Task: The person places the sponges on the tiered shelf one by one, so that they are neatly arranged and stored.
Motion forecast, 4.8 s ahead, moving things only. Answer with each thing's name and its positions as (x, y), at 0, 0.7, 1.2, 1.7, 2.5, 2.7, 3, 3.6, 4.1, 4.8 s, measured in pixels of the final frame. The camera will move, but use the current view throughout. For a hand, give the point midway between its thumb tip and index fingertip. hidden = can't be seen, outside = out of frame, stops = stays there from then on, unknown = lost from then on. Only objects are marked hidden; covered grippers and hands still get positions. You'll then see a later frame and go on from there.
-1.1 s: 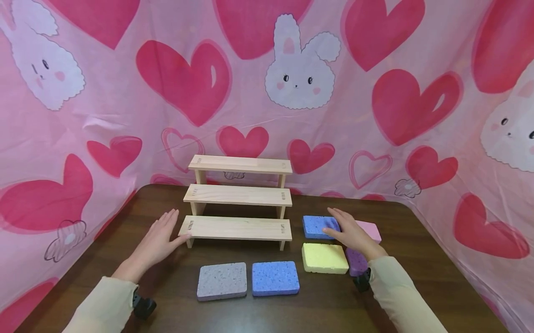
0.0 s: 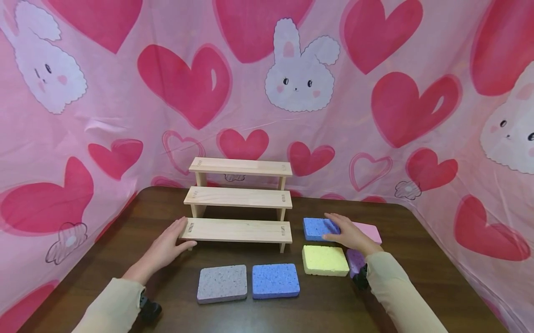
blue sponge: (321, 228) (321, 228) (321, 228) (321, 230) (320, 230) (320, 229) (320, 227) (321, 220) (321, 216) (318, 211)
right hand: (325, 227) (322, 231) (321, 234) (321, 236) (321, 235) (321, 233) (321, 232) (324, 225) (323, 221) (320, 216)

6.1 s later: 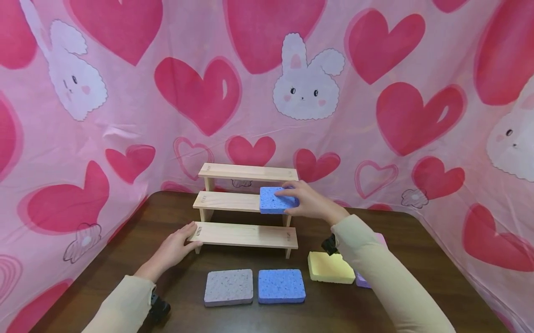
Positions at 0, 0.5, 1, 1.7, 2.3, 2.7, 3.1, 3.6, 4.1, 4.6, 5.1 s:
blue sponge: (279, 200) (263, 192) (254, 183) (241, 178) (238, 174) (236, 172) (236, 170) (234, 169) stops
right hand: (279, 205) (263, 196) (254, 186) (242, 181) (243, 175) (247, 177) (245, 178) stops

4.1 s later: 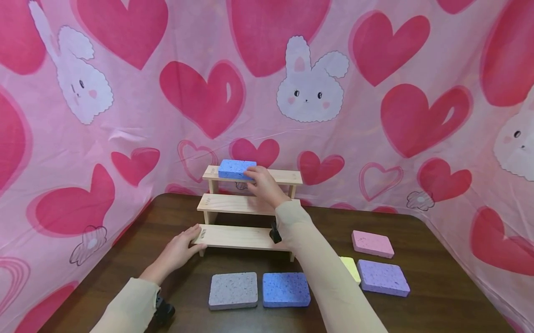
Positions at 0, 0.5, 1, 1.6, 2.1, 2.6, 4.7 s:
right hand: (244, 178) (244, 179) (246, 178) (263, 175) (288, 178) (308, 185) (373, 231)

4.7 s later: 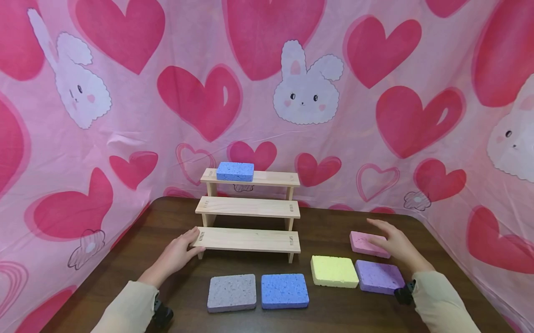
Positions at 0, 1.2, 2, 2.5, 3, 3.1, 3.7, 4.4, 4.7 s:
pink sponge: (370, 244) (370, 244) (369, 244) (368, 243) (363, 237) (361, 235) (354, 226) (343, 206) (337, 201)
right hand: (370, 231) (375, 247) (371, 248) (371, 247) (366, 240) (364, 238) (357, 228) (346, 209) (341, 201)

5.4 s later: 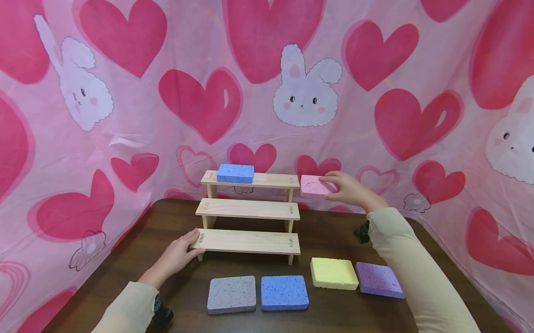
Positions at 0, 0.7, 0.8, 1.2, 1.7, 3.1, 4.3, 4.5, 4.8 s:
pink sponge: (320, 186) (310, 181) (308, 180) (300, 180) (287, 181) (277, 178) stops
right hand: (322, 189) (312, 184) (309, 183) (302, 183) (288, 183) (282, 182) (280, 181) (282, 180) (286, 179)

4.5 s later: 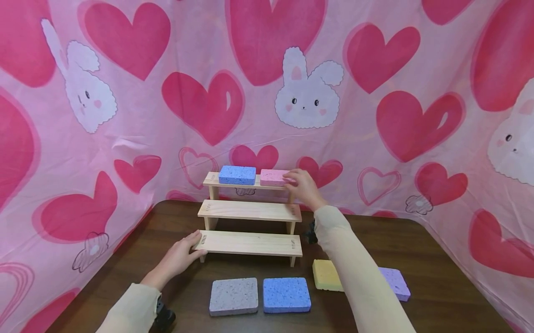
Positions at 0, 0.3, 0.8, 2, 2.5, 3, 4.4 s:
right hand: (284, 181) (288, 181) (297, 193) (317, 232) (323, 253) (332, 269) (339, 282)

